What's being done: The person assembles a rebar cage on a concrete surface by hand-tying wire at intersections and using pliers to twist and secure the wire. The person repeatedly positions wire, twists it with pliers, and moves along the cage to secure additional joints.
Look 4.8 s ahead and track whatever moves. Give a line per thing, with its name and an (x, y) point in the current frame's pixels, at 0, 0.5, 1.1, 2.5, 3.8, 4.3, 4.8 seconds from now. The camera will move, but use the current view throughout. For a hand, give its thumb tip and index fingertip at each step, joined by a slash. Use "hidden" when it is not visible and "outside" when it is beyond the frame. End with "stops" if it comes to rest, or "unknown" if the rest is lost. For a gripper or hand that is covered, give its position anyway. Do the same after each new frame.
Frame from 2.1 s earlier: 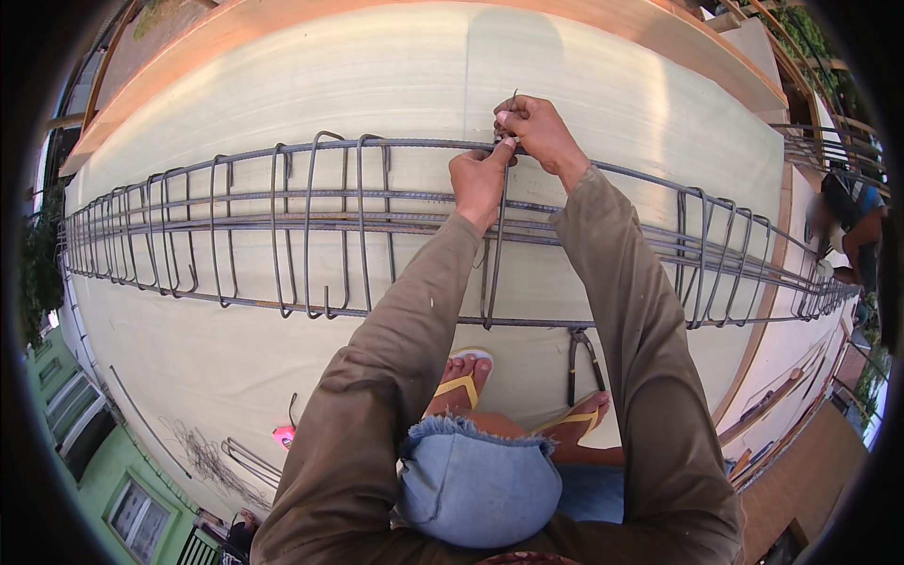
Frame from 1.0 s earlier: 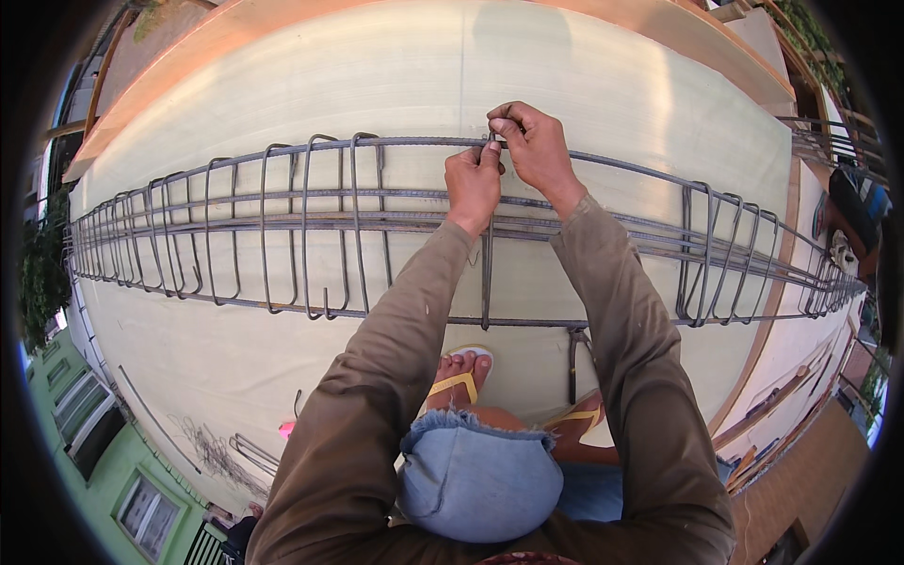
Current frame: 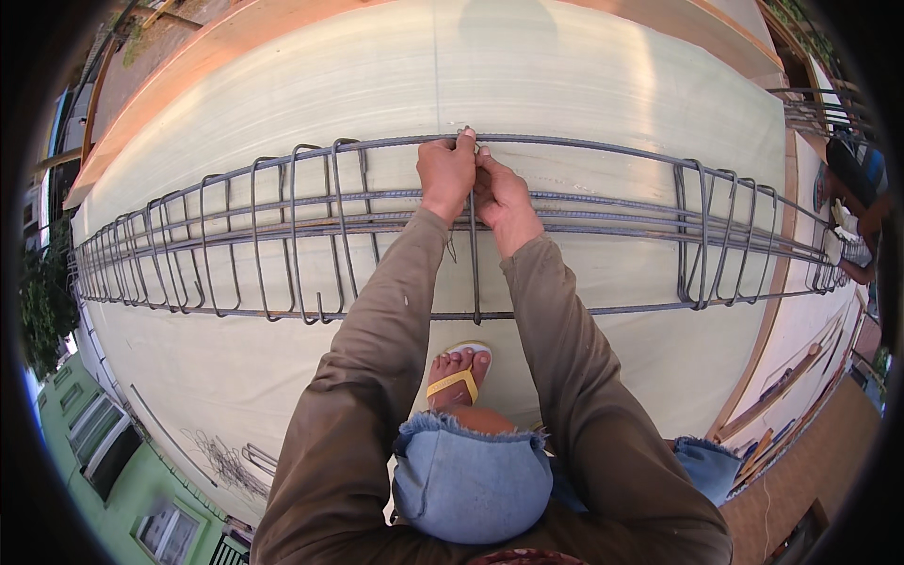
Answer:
thin bent tie wire: (473, 144) (478, 134) (492, 127) (435, 49) (551, 76) (516, 70) (516, 70)
left hand: (471, 128)/(476, 158) (479, 131)/(479, 152) (485, 129)/(479, 147) (461, 111)/(444, 104) (489, 131)/(490, 119) (468, 137)/(479, 123) (451, 139)/(470, 118)
right hand: (483, 150)/(474, 153) (486, 146)/(476, 139) (504, 116)/(520, 121) (481, 137)/(476, 129) (506, 110)/(508, 108) (579, 299)/(595, 298) (576, 375)/(604, 340)

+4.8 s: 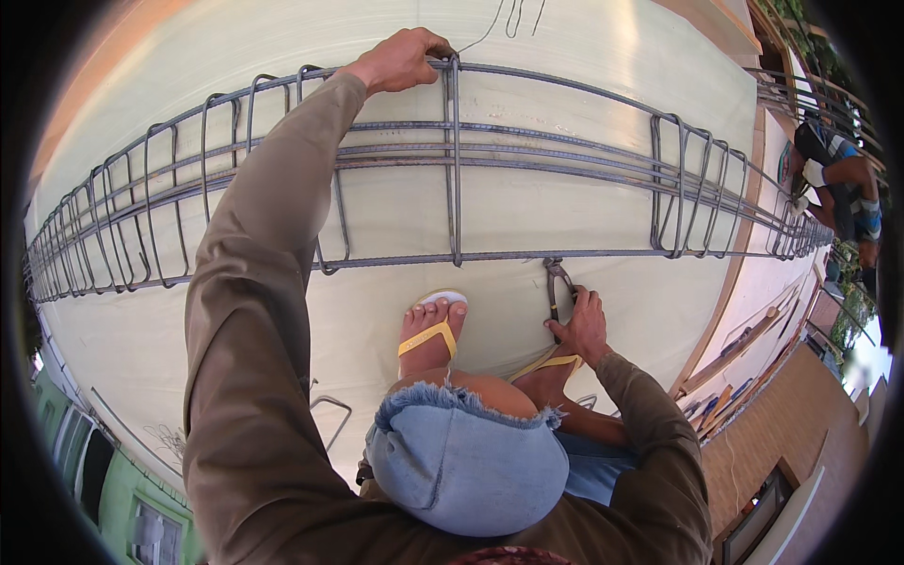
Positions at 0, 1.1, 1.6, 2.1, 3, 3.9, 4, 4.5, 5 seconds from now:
black pliers with yellow bands: (561, 294) (501, 61) (520, 3) (492, 14) (508, 30) (505, 17) (511, 25) (507, 25) (498, 20)
thin bent tie wire: (514, 18) (514, 18) (514, 18) (514, 18) (540, 52) (520, 30) (514, 29) (502, 0) (527, 24)
left hand: (428, 73)/(448, 54) (431, 76)/(445, 64) (438, 76)/(453, 65) stops
right hand: (549, 326)/(576, 289) (570, 69)/(533, 49) outside outside (574, 28)/(577, 13) outside outside (574, 14)/outside (519, 1)/outside

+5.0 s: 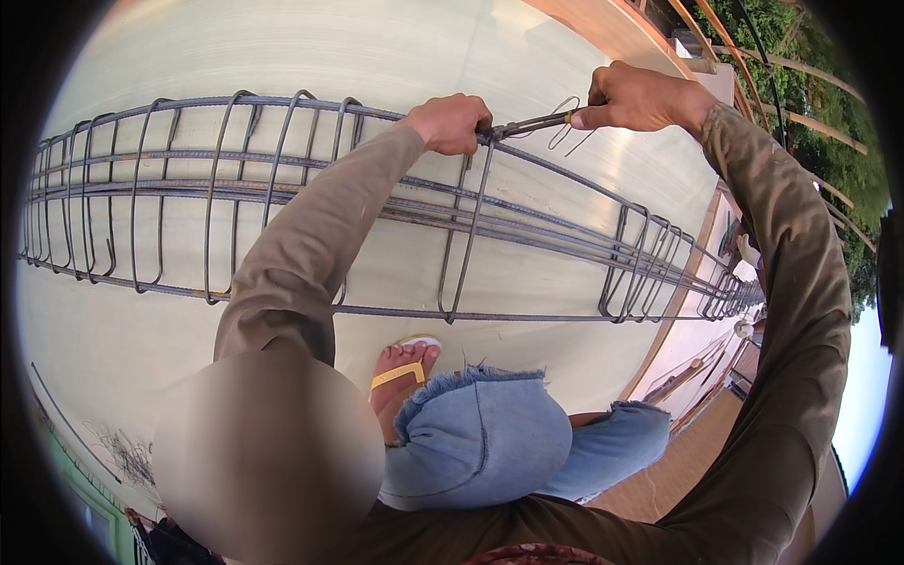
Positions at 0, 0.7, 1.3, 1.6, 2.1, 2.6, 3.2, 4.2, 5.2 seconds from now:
black pliers with yellow bands: (548, 121) (561, 130) (548, 109) (558, 129) (557, 131) (567, 139) (574, 149) stops
thin bent tie wire: (565, 127) (563, 163) (557, 130) (555, 109) (560, 110) (545, 164) (579, 129) (535, 182) (563, 122)
left hand: (464, 143)/(474, 135) (465, 150)/(473, 134) (467, 146)/(476, 132) (466, 148)/(477, 134) (465, 148)/(476, 132) (465, 148)/(476, 132) (465, 144)/(478, 127) (516, 197)/(496, 191) (522, 100)/(548, 120)
right hand: (569, 109)/(605, 103) (600, 144)/(588, 102) (592, 94)/(595, 80) (607, 156)/(610, 129) (614, 156)/(612, 121) (606, 171)/(614, 150) (594, 168)/(600, 168) (615, 167)/(599, 159) (602, 194)/(619, 172)

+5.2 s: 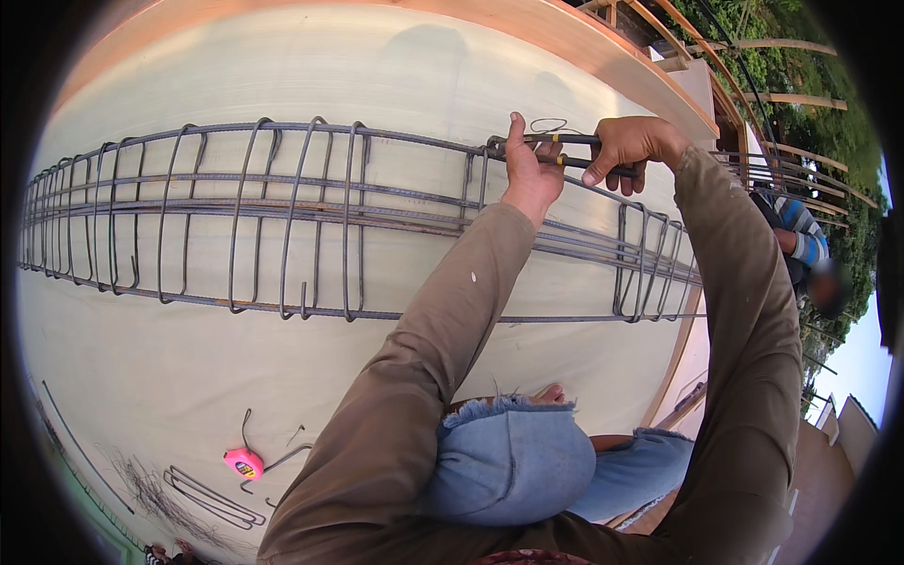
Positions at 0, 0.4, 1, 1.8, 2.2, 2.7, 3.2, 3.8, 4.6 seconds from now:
black pliers with yellow bands: (557, 148) (569, 135) (587, 323) (534, 365) stops
thin bent tie wire: (548, 129) (564, 160) (556, 302) (609, 255) (631, 261) (619, 258) (616, 253) (584, 296) (641, 198)
rectangular steel stirrup: (627, 258) (627, 258) (627, 258) (637, 261) (613, 256) (605, 251) (603, 249) (607, 246) (612, 248)
rectangular steel stirrup: hidden hidden (638, 258) (655, 269) (635, 265) (633, 266) (641, 264) stops
left hand: (508, 114)/(537, 132) (530, 131)/(540, 152) (569, 298)/(562, 301) (606, 267)/(594, 268) (628, 270)/(615, 268) (618, 256)/(611, 259) (608, 255)/(596, 261) (576, 299)/(562, 294) (630, 206)/(619, 198)
right hand: (591, 183)/(605, 164) (606, 157)/(612, 149) (606, 364)/(593, 335) (613, 329)/(610, 317) (620, 259)/(613, 260) (618, 261)/(614, 260) (631, 253)/(633, 248) (596, 270)/(608, 244) (608, 299)/(610, 267)

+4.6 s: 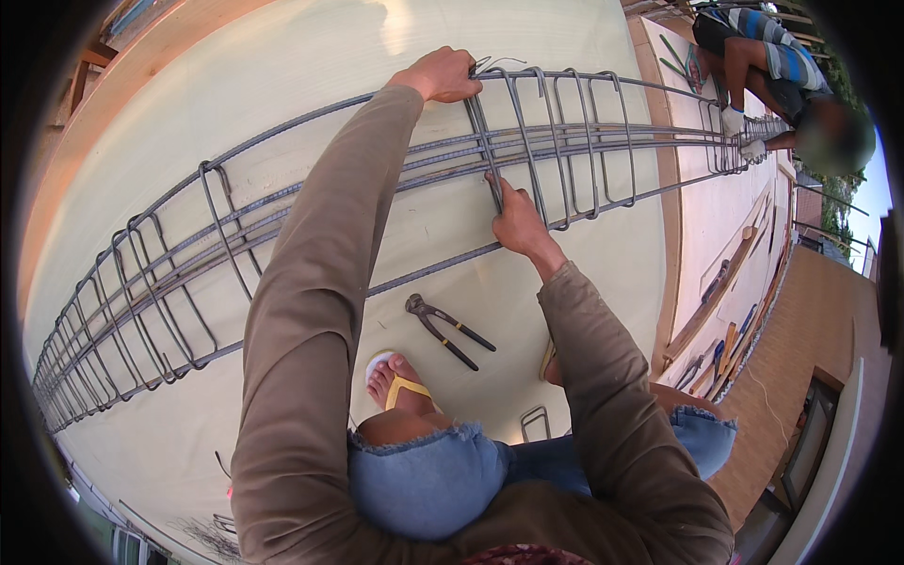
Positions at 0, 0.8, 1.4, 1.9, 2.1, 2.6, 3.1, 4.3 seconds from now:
black pliers with yellow bands: (446, 328) (446, 328) (446, 328) (446, 328) (446, 328) (446, 328) (445, 322) (436, 132)
thin bent tie wire: (480, 66) (476, 61) (479, 63) (464, 69) (466, 64) (296, 110) (362, 388) (362, 388)
rectangular steel stirrup: (484, 148) (482, 151) (483, 157) (453, 162) (452, 171) (416, 177) (405, 195) (405, 195)
left hand: (473, 85)/(461, 83) (473, 85)/(457, 76) (471, 88)/(454, 79) (454, 79)/(441, 73) (451, 84)/(436, 76) (333, 126)/(334, 138) (340, 363)/(303, 334) (367, 293)/(341, 300)
right hand: (505, 217)/(494, 174) (502, 218)/(489, 181) (490, 228)/(473, 211) (447, 232)/(442, 219) (451, 236)/(445, 225) (416, 239)/(416, 239) (453, 346)/(456, 295) (425, 165)/(425, 178)

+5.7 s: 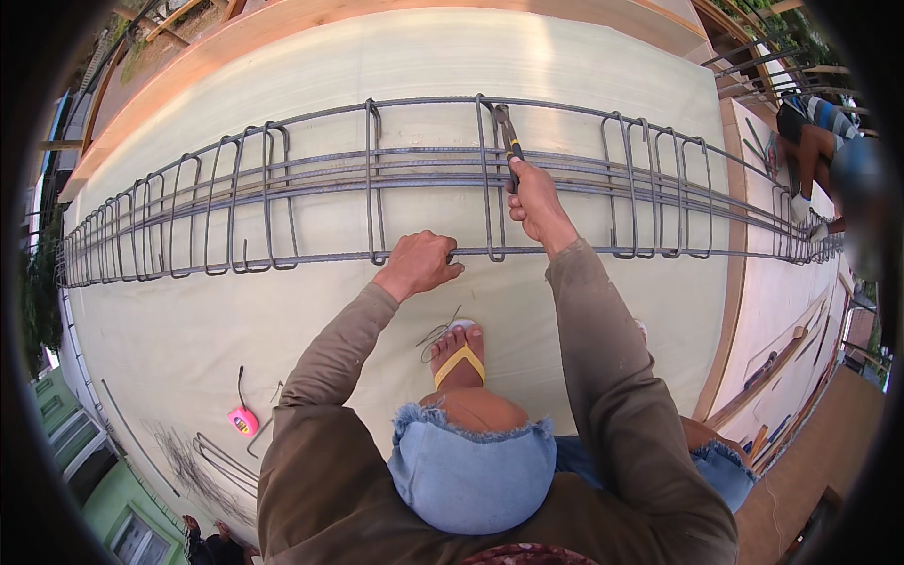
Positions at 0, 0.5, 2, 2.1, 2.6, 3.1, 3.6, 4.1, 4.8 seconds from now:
black pliers with yellow bands: (510, 144) (488, 164) (507, 149) (524, 142) (502, 149) (497, 204) (492, 259) (500, 179) (478, 130)
rectangular steel stirrup: (490, 178) (481, 176) (470, 179) (471, 178) (461, 176) (457, 176) (447, 170) (443, 175) (455, 176)
left hand: (458, 272)/(443, 261) (459, 271)/(443, 264) (491, 260)/(468, 225) (488, 265)/(469, 222) (476, 260)/(460, 214) (469, 263)/(449, 219) (472, 202)/(451, 179) (452, 242)/(438, 221) (467, 236)/(457, 220)
right hand: (512, 160)/(509, 174) (498, 191)/(497, 202) (500, 166)/(498, 174) (509, 153)/(507, 163) (494, 185)/(493, 188) (489, 239)/(486, 242) (484, 284)/(486, 284) (498, 212)/(501, 209) (467, 155)/(470, 157)

